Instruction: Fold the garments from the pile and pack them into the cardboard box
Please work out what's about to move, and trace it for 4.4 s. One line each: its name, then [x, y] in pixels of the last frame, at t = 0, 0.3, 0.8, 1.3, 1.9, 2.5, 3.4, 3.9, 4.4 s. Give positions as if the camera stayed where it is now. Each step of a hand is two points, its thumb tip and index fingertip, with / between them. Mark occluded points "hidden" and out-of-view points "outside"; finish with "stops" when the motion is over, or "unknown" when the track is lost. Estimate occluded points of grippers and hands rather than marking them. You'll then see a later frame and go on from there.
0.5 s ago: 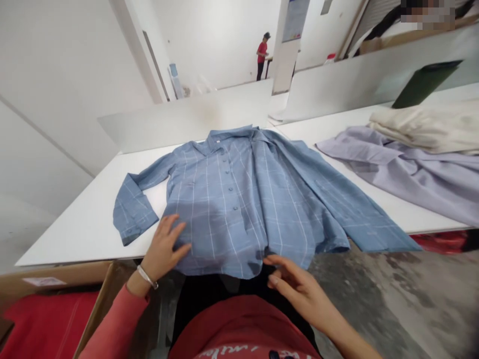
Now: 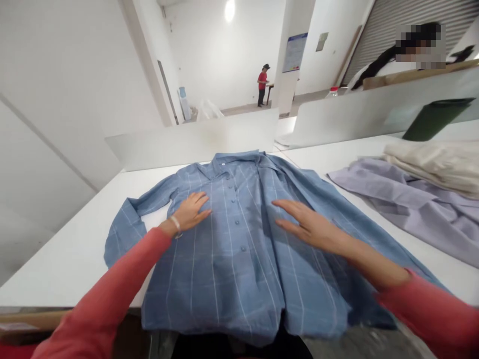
blue checked shirt: [247, 234] [247, 233] [253, 221] [255, 230] [256, 235] [255, 237] [248, 238] [247, 244] [240, 234]
left hand: [209, 212]/[210, 200] [222, 184]/[219, 177] [221, 195]/[219, 186] [241, 349]/[255, 325] [261, 337]/[267, 331] [267, 336]/[269, 327] [271, 341]/[281, 335] outside [246, 358]/[245, 353]
right hand: [277, 224]/[268, 208] [256, 205]/[255, 196] [264, 201]/[265, 191] [362, 342]/[365, 356] [330, 334]/[326, 327] [377, 336]/[380, 336] [349, 258]/[353, 252] [349, 256]/[357, 258] [247, 346]/[248, 343]

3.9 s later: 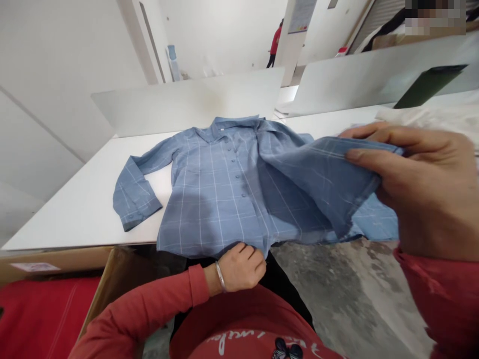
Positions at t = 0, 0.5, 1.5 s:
left hand: [263, 269]/[259, 265] [246, 265]/[244, 264] [253, 255]/[252, 259]
right hand: [344, 154]/[349, 159] [247, 256]/[247, 255] [325, 254]/[321, 252]

